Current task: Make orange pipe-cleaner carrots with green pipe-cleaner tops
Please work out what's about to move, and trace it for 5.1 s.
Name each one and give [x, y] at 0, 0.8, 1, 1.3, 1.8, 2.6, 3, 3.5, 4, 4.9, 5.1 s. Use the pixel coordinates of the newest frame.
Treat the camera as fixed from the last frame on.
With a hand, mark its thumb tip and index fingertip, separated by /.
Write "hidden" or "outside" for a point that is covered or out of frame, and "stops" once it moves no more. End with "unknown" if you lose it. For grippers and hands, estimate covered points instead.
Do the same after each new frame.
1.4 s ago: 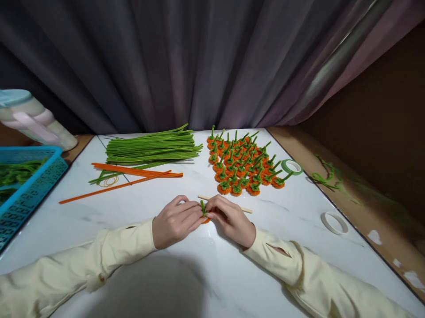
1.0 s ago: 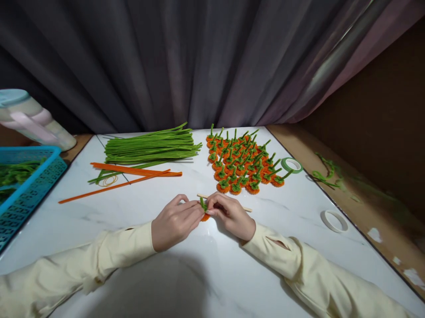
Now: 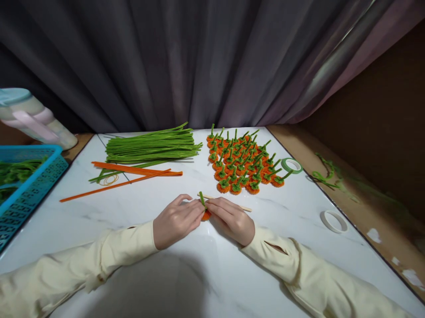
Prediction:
orange pipe-cleaner carrot with green top: [205, 212] [205, 210] [204, 210] [203, 211] [203, 212] [203, 216] [205, 222] stops
left hand: [202, 213]/[208, 212] [199, 214]/[203, 204] [205, 220]/[206, 203] [207, 222]/[204, 211] [206, 222]/[205, 211] [206, 226]/[205, 219] [205, 231]/[209, 222] [208, 231]/[209, 222] [207, 225]/[208, 219] [208, 226]/[205, 218] [208, 224]/[204, 218]
right hand: [212, 214]/[203, 207] [217, 216]/[205, 206] [216, 217]/[205, 207] [217, 219]/[204, 210] [216, 221]/[204, 210] [214, 219]/[208, 221] [214, 223]/[211, 226] [216, 224]/[211, 232] [219, 223]/[210, 229] [218, 219]/[211, 226] [221, 222]/[211, 226]

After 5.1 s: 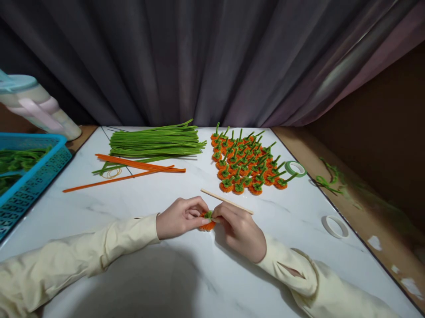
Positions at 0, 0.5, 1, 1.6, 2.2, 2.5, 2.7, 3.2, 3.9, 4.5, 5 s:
orange pipe-cleaner carrot with green top: [207, 222] [207, 222] [207, 221] [208, 208] [210, 214] [209, 212] [207, 211] [208, 212] [208, 213] [209, 210] [206, 217]
left hand: [211, 222]/[207, 216] [211, 223]/[205, 215] [210, 221]/[206, 216] [211, 216]/[209, 201] [208, 219]/[209, 206] [208, 218]/[209, 205] [204, 213]/[209, 204] [203, 215]/[205, 212] [203, 218]/[208, 215] [207, 228]/[209, 208] [201, 221]/[205, 219]
right hand: [223, 220]/[213, 224] [215, 215]/[212, 217] [219, 215]/[211, 220] [216, 209]/[213, 207] [215, 215]/[207, 208] [214, 214]/[206, 209] [212, 212]/[205, 207] [215, 213]/[207, 210] [218, 221]/[208, 210] [222, 220]/[211, 208] [208, 229]/[202, 210]

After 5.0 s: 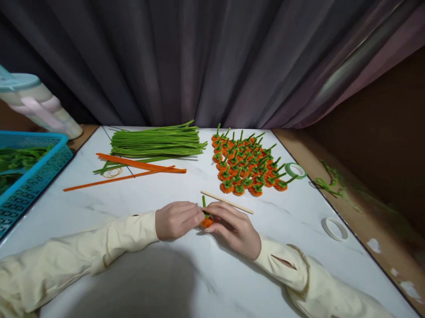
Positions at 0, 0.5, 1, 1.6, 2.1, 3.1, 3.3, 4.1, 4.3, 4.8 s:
orange pipe-cleaner carrot with green top: [207, 218] [207, 219] [209, 219] [210, 208] [209, 211] [209, 217] [209, 219] [212, 207] [212, 207] [210, 213]
left hand: [201, 222]/[206, 220] [204, 226]/[207, 223] [202, 224]/[210, 219] [209, 211]/[216, 198] [209, 209]/[215, 202] [211, 213]/[214, 204] [211, 214]/[215, 206] [211, 206]/[210, 215] [209, 204]/[207, 216] [213, 213]/[206, 219]
right hand: [209, 230]/[203, 210] [209, 230]/[198, 210] [214, 226]/[204, 207] [220, 212]/[215, 199] [220, 215]/[209, 211] [210, 223]/[211, 216] [209, 222]/[213, 221] [220, 209]/[211, 196] [212, 218]/[210, 196] [214, 218]/[210, 207]

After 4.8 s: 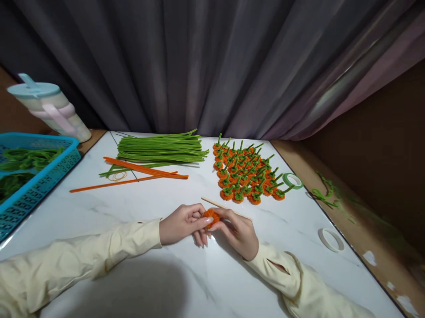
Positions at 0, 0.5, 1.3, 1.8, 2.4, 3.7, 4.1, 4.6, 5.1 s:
orange pipe-cleaner carrot with green top: [211, 218] [209, 216] [211, 218] [210, 213] [214, 216] [216, 224] [215, 221] [213, 225] [212, 227]
left hand: [213, 218]/[206, 224] [212, 213]/[207, 207] [211, 216]/[212, 215] [213, 210]/[212, 214] [214, 213]/[208, 218] [214, 214]/[213, 229] [215, 215]/[218, 219] [214, 220]/[217, 221] [214, 222]/[213, 229]
right hand: [214, 223]/[211, 212] [211, 226]/[208, 208] [221, 222]/[214, 206] [210, 225]/[214, 199] [211, 221]/[210, 198] [204, 234]/[209, 197] [208, 233]/[210, 201] [211, 231]/[209, 204] [212, 232]/[207, 207]

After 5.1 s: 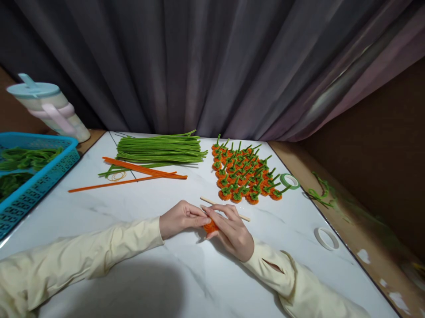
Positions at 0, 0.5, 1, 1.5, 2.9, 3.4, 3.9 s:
orange pipe-cleaner carrot with green top: [211, 226] [213, 215] [209, 214] [263, 234] [265, 205] stops
left hand: [213, 221]/[212, 228] [213, 217]/[217, 216] [211, 216]/[216, 209] [266, 238]/[265, 225] [144, 265]/[166, 256] [130, 270]/[153, 261] [134, 263]/[155, 253]
right hand: [211, 231]/[205, 206] [205, 230]/[214, 193] [258, 261]/[253, 236] [309, 302]/[299, 277] [276, 280]/[265, 252] [277, 258]/[272, 233] [289, 267]/[287, 242]

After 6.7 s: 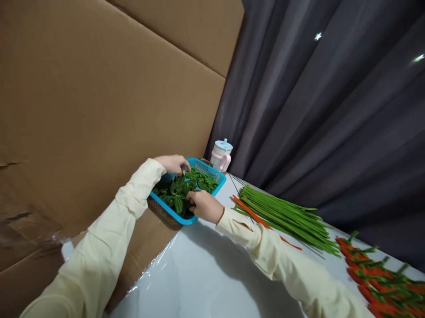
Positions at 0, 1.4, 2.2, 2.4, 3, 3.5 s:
dark green pipe-cleaner leaf: [189, 206] [226, 207] [246, 190] [247, 190] [201, 192] [184, 186]
dark green pipe-cleaner leaf: [181, 178] [202, 189] [234, 194] [236, 192] [195, 191] [179, 188]
left hand: [179, 174]/[190, 174] [208, 185]/[208, 184] [234, 191]/[223, 200] [235, 188]/[235, 197] [196, 169]/[193, 170] [186, 163]/[183, 165]
right hand: [191, 210]/[186, 203] [233, 202]/[223, 193] [244, 189]/[248, 183] [247, 189]/[251, 185] [197, 200]/[197, 188] [183, 198]/[177, 186]

